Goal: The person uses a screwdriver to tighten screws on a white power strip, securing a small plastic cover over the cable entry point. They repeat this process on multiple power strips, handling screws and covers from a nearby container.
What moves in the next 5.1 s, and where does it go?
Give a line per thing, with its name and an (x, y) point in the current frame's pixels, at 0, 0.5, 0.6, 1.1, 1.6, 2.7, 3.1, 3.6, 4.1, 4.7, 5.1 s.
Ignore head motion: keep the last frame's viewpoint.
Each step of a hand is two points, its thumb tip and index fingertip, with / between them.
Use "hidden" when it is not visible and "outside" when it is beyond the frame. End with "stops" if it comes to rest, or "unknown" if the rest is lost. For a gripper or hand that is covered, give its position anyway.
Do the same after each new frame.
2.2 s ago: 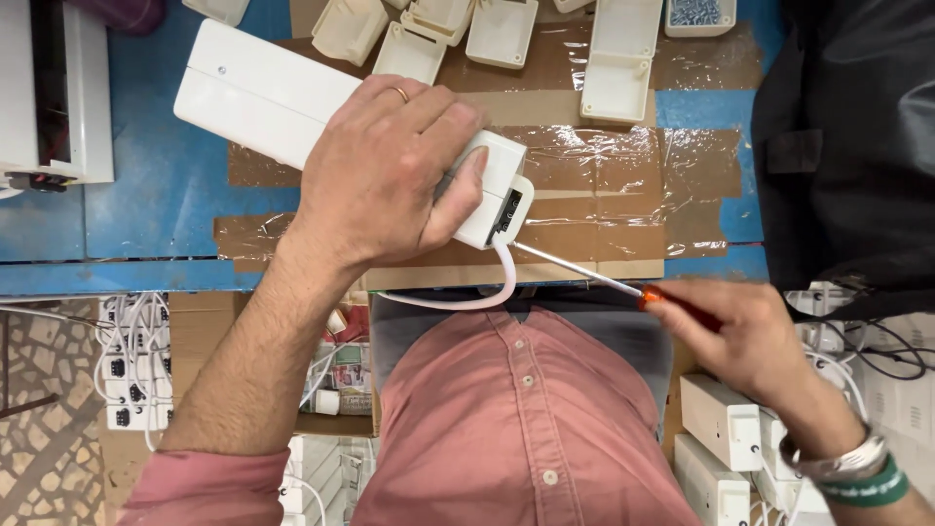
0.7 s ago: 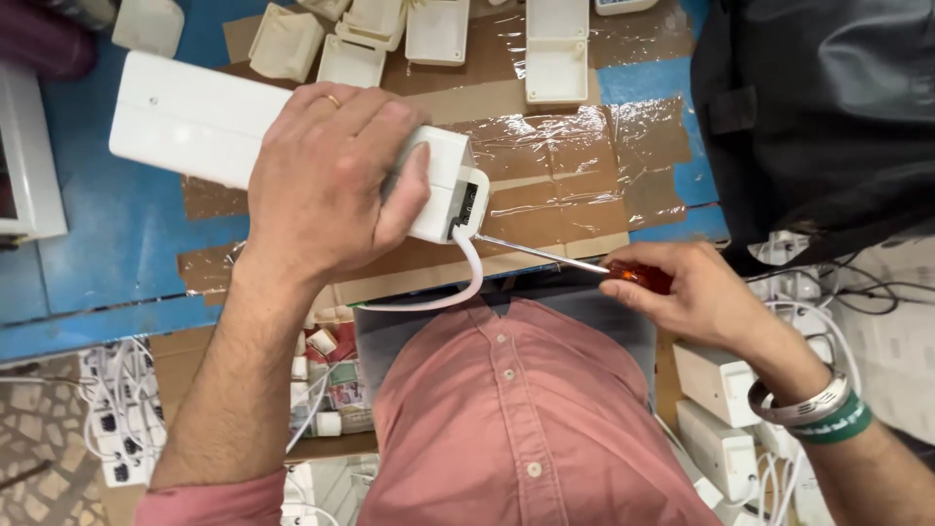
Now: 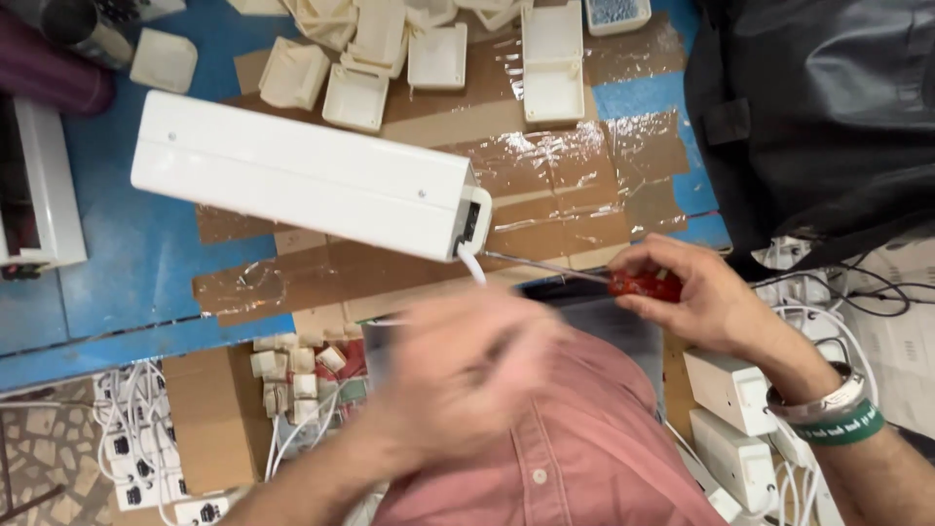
red-handled screwdriver: (602, 279) (604, 291) (608, 290) (600, 296) (598, 289) (604, 291) (601, 291) (604, 305) (666, 287) (640, 267) (636, 265)
small cream plastic cover: (481, 218) (481, 218) (481, 218) (481, 218) (481, 218) (481, 218) (475, 234) (481, 238) stops
left hand: (536, 326)/(555, 314) (542, 269)/(550, 280) (543, 269)/(549, 282) (534, 274)/(544, 285) (529, 273)/(539, 275) (552, 318)/(567, 311) (539, 334)/(454, 255) (535, 330)/(461, 254) stops
right hand: (624, 311)/(615, 279) (626, 314)/(618, 281) (626, 313)/(617, 280) (642, 306)/(638, 320) (635, 311)/(646, 281) (647, 310)/(641, 298) (635, 317)/(640, 287) (634, 314)/(624, 308) (689, 318)/(694, 298) (674, 293)/(666, 271) (669, 292)/(663, 269)

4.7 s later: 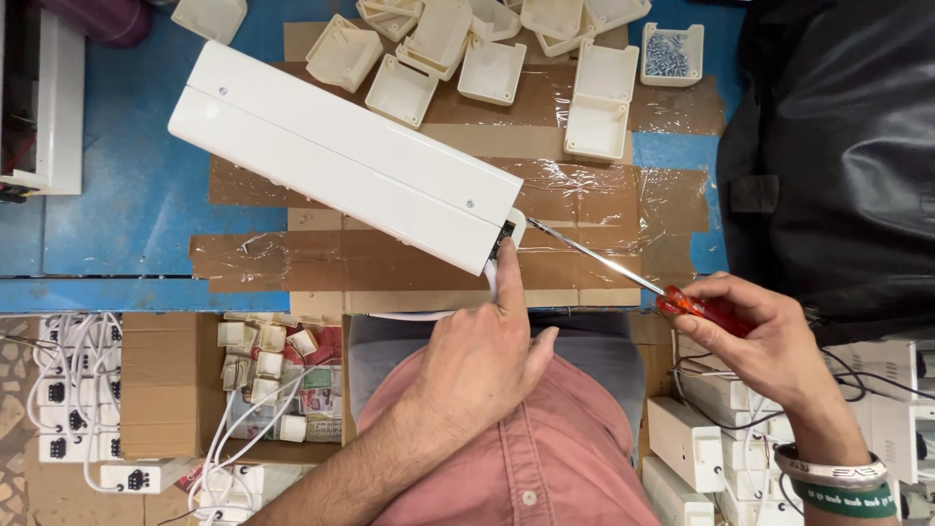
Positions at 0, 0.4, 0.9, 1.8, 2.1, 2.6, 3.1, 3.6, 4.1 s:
left hand: (552, 336)/(495, 243) (550, 335)/(496, 241) (548, 337)/(500, 244) (605, 302)/(595, 265) (593, 349)/(529, 256) (560, 336)/(516, 276) (554, 332)/(512, 284) stops
right hand: (683, 323)/(679, 300) (678, 321)/(676, 298) (694, 293)/(668, 304) (682, 302)/(668, 310) (682, 314)/(670, 300) (692, 299)/(668, 280) (708, 296)/(691, 327) (664, 305)/(678, 285) (689, 265)/(673, 318)

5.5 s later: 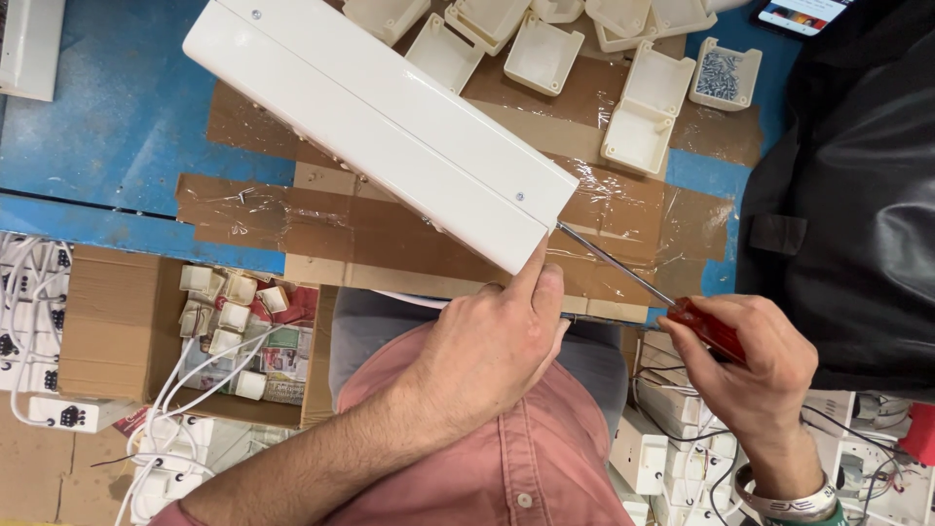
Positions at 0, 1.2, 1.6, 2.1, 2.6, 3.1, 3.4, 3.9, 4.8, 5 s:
long white power strip box with cable: (380, 117) (380, 117) (380, 117) (371, 121) (367, 124) (357, 117) stops
left hand: (547, 326)/(535, 278) (506, 340)/(532, 255) (505, 337)/(529, 258) (551, 183)/(514, 145) (534, 181)/(524, 159) (619, 293)/(630, 248) (631, 332)/(613, 331) (534, 324)/(546, 256) (536, 323)/(528, 295) (511, 137)/(487, 110)
right hand: (665, 323)/(697, 298) (695, 328)/(666, 314) (670, 338)/(672, 301) (695, 313)/(670, 305) (678, 331)/(689, 315) (670, 326)/(689, 322) (671, 330)/(691, 314) (706, 326)/(675, 351) (656, 321)/(674, 292) (690, 322)/(681, 300)

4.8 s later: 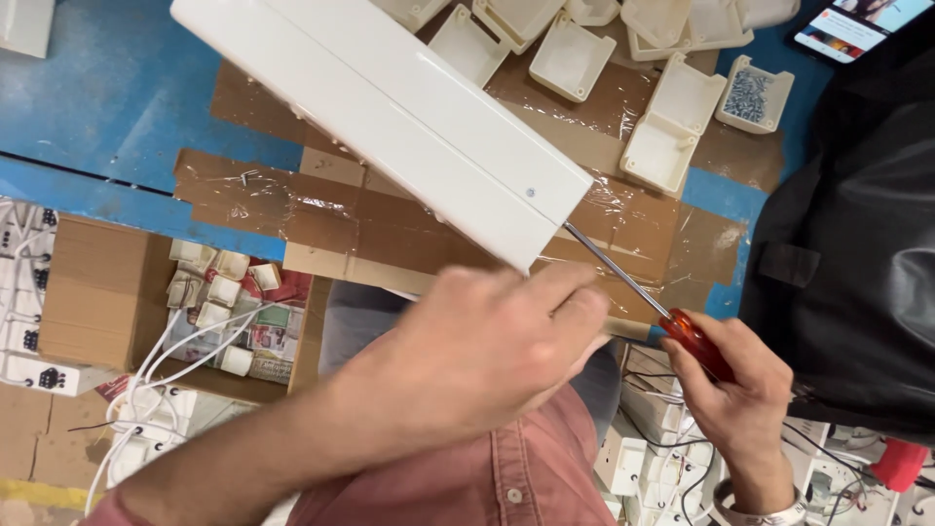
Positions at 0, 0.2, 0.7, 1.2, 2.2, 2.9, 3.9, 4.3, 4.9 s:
red-handled screwdriver: (663, 314) (661, 313) (669, 312) (671, 307) (682, 298) (702, 327) (669, 316) (663, 321) (649, 244)
left hand: (555, 338)/(549, 308) (562, 147)/(538, 114) (551, 144)/(510, 147) (545, 143)/(511, 147) (546, 145)/(520, 150) (645, 314)/(639, 307) (637, 301)/(633, 288) (626, 307)/(627, 295) (574, 368)/(574, 270)
right hand: (668, 340)/(689, 313) (701, 344)/(693, 320) (684, 333)/(682, 313) (670, 325)/(701, 310) (680, 305)/(711, 312) (681, 319)/(705, 302) (706, 347)/(689, 324) (686, 359)/(701, 335) (640, 256)/(671, 229)

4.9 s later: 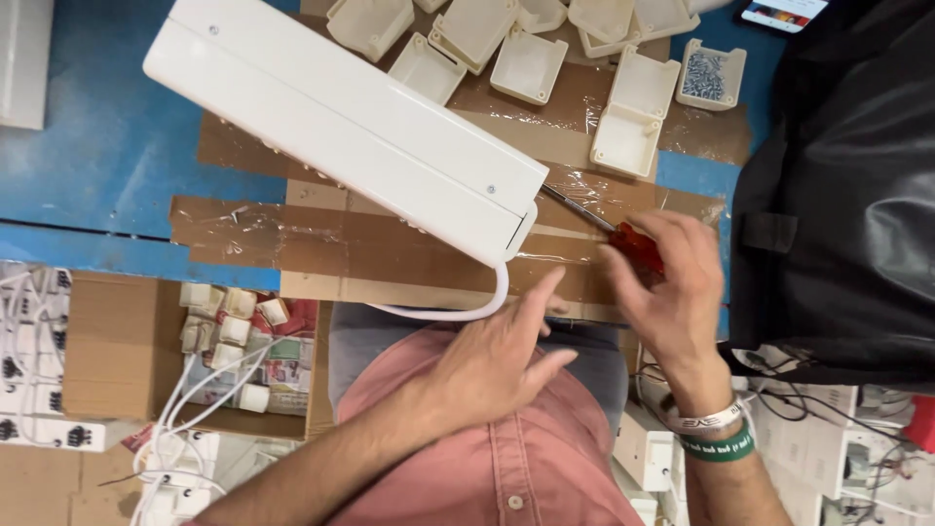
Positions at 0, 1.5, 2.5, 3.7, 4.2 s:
red-handled screwdriver: (611, 231) (636, 236) stops
small cream plastic cover: (523, 231) (542, 227) (518, 221) stops
left hand: (566, 359)/(552, 267) (527, 323)/(517, 239) (519, 314)/(506, 232) (500, 357)/(501, 320) (472, 298)/(465, 289)
right hand: (614, 245)/(637, 216) (575, 252)/(584, 212) (592, 375)/(588, 362) (486, 260)/(535, 188) (493, 258)/(532, 191)

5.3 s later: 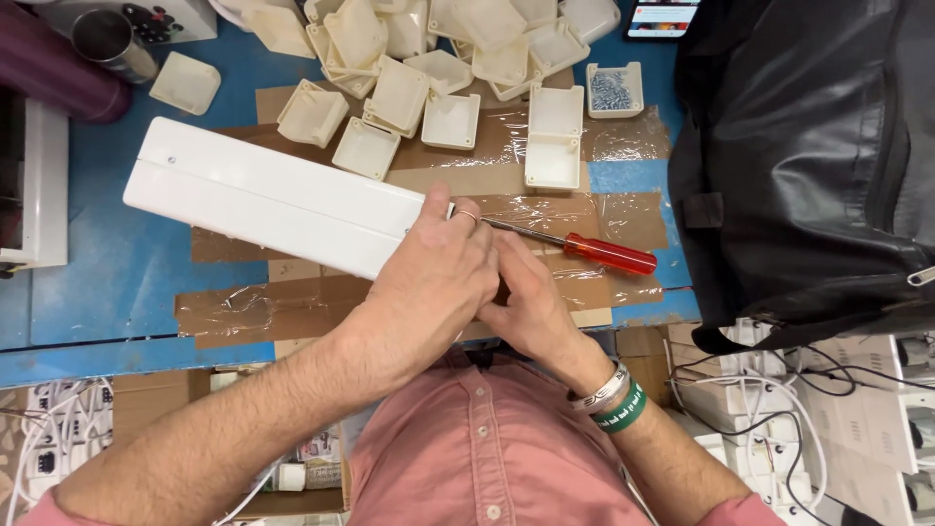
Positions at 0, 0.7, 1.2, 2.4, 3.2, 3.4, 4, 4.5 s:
red-handled screwdriver: (561, 243) (561, 243) (576, 279) (559, 341) (555, 336) (548, 336) (563, 336) (563, 332)
long white power strip box with cable: (289, 202) (256, 213) (256, 213) (289, 197) (285, 214) stops
left hand: (461, 288)/(465, 239) (361, 354)/(353, 337) (403, 326)/(410, 303) (446, 270)/(459, 245) (447, 321)/(480, 246) (533, 377)/(525, 355) (479, 305)/(504, 312) (479, 300)/(510, 305)
right hand: (474, 297)/(476, 236) (484, 284)/(496, 235) (614, 316)/(615, 294) (588, 351)/(574, 343) (572, 349)/(580, 333) (579, 348)/(589, 330) (624, 347)/(614, 361) (621, 345)/(614, 335)

